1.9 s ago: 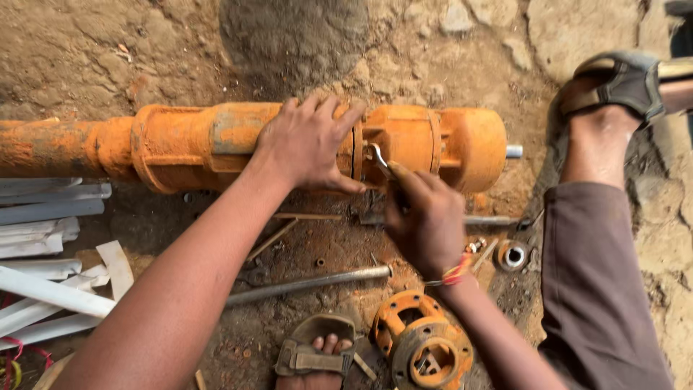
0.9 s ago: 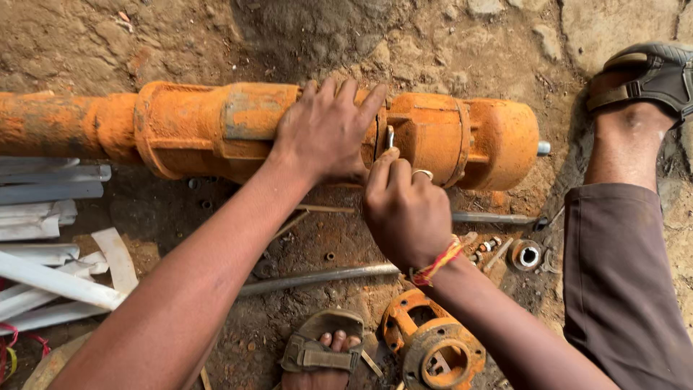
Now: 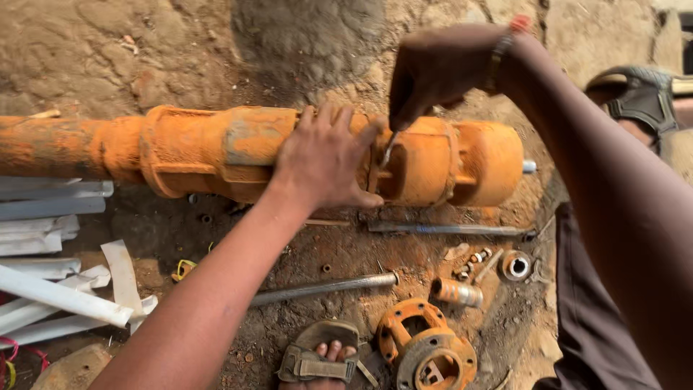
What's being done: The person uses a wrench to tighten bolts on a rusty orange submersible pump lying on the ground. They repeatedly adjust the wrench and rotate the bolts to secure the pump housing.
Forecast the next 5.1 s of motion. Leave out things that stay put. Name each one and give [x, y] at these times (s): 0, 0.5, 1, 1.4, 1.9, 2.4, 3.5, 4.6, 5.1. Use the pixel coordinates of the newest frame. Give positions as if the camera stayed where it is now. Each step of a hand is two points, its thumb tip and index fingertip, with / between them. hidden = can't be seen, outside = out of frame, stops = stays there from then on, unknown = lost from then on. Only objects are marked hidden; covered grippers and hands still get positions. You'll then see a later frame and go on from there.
steel open-end wrench: [390, 144] [408, 123] [415, 184] [397, 186] [392, 156] [393, 133] [393, 194] [412, 120] [448, 197]
right hand: [403, 131]/[409, 129] [394, 103]/[398, 100] [432, 197]/[433, 194] [398, 216]/[408, 200] [408, 124]/[414, 118] [395, 67]/[405, 88] [384, 215]/[390, 203] [431, 42]/[451, 68] [455, 216]/[459, 221]

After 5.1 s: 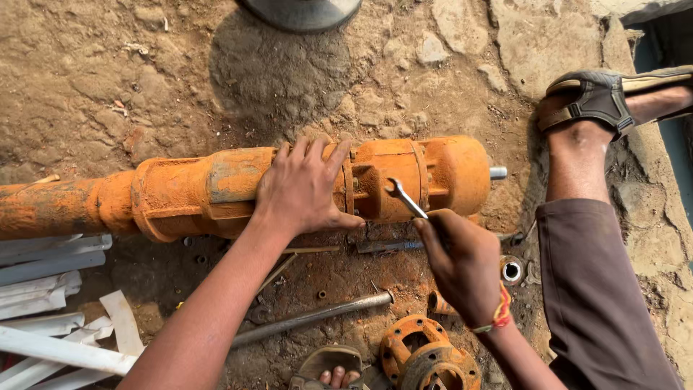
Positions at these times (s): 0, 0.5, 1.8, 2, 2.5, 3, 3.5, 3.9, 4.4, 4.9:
steel open-end wrench: [412, 203] [363, 203] [357, 173] [359, 172] [356, 179] [405, 186] [388, 267] [396, 167] [389, 137] [383, 144]
rusty orange submersible pump: [263, 191] [260, 190] [261, 186] [262, 185] [266, 193] [265, 185] [266, 189] [264, 192] [267, 212] [276, 212]
left hand: [359, 231]/[345, 138] [362, 232]/[345, 135] [357, 226]/[340, 136] [357, 228]/[343, 140] [366, 229]/[349, 139] [361, 233]/[349, 135] [350, 238]/[346, 135] [349, 239]/[341, 140] [354, 267]/[332, 170] [360, 260]/[321, 170]
right hand: [419, 220]/[426, 224] [364, 217]/[372, 226] [372, 160]/[401, 155] [371, 166]/[395, 163] [371, 145]/[375, 134] [424, 185]/[424, 187] [402, 277]/[404, 271] [415, 181]/[413, 175] [404, 158]/[404, 150] [397, 176]/[399, 156]

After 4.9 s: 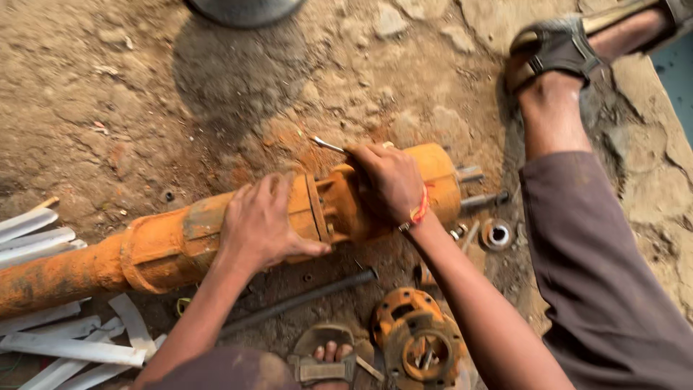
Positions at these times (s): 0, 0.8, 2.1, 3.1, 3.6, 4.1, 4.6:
steel open-end wrench: [331, 147] [344, 242] [333, 212] [335, 239] [335, 238] [329, 212] [337, 227]
left hand: [326, 258]/[284, 174] [325, 256]/[301, 169] stops
right hand: [350, 176]/[348, 157] [358, 261]/[354, 244] [346, 193]/[350, 198] [356, 275]/[344, 242] [357, 283]/[345, 245] [329, 192]/[335, 194] [355, 245]/[349, 234]

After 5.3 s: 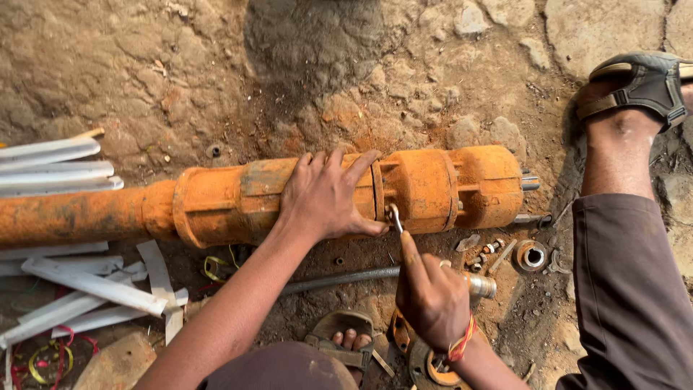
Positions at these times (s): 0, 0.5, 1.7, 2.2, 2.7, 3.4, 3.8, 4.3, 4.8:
steel open-end wrench: [398, 224] [393, 224] [387, 205] [426, 226] [404, 231] [396, 229] [403, 203] [392, 179] [393, 181]
right hand: [405, 258]/[405, 228] [405, 267]/[403, 234] [388, 153]/[389, 155] [436, 244]/[442, 241] [408, 254]/[417, 247] [402, 243]/[409, 250] [420, 212]/[426, 223] [377, 158]/[391, 163] [388, 152]/[394, 152]

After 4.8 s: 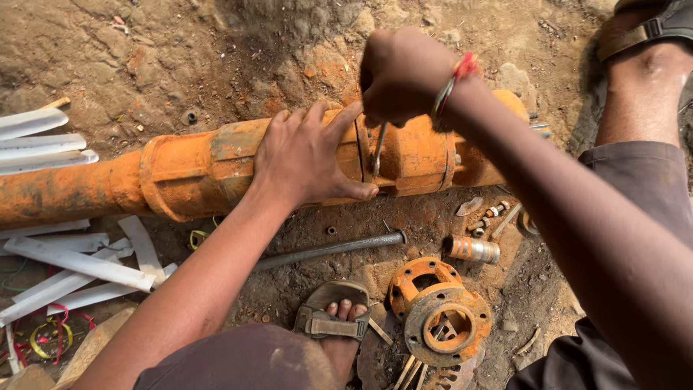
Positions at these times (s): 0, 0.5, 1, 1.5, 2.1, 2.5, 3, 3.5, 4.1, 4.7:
steel open-end wrench: [379, 146] [391, 175] [403, 206] [393, 205] [387, 193] [388, 191] [385, 166] [380, 168] [379, 154] hidden
rusty orange submersible pump: [264, 163] [276, 151] [269, 168] stops
right hand: [373, 113]/[381, 113] [420, 134]/[423, 127] [416, 230]/[423, 222] [394, 230]/[400, 221] [391, 207]/[399, 214] [396, 210]/[411, 228] [397, 153]/[412, 168] [400, 174]/[420, 187] [353, 56]/[371, 74] [363, 59]/[378, 74]

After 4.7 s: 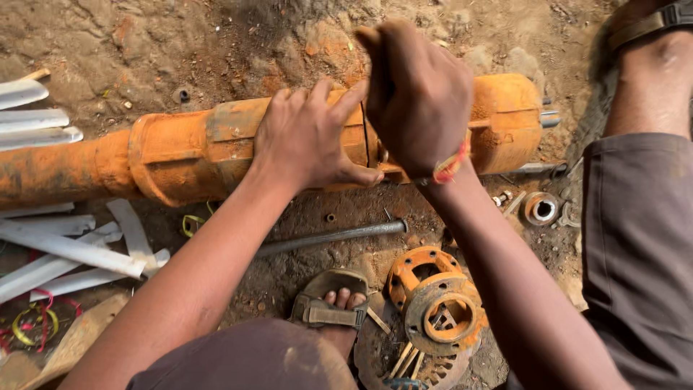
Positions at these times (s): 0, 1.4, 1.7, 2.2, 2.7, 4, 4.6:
steel open-end wrench: hidden [408, 181] [403, 177] [396, 153] [391, 114] [394, 169] [385, 146]
right hand: [372, 25]/[388, 42] [420, 202]/[427, 196] [411, 201]/[420, 198] [412, 148]/[431, 180] [398, 90]/[399, 93] [407, 199]/[407, 180] [398, 159]/[396, 156]

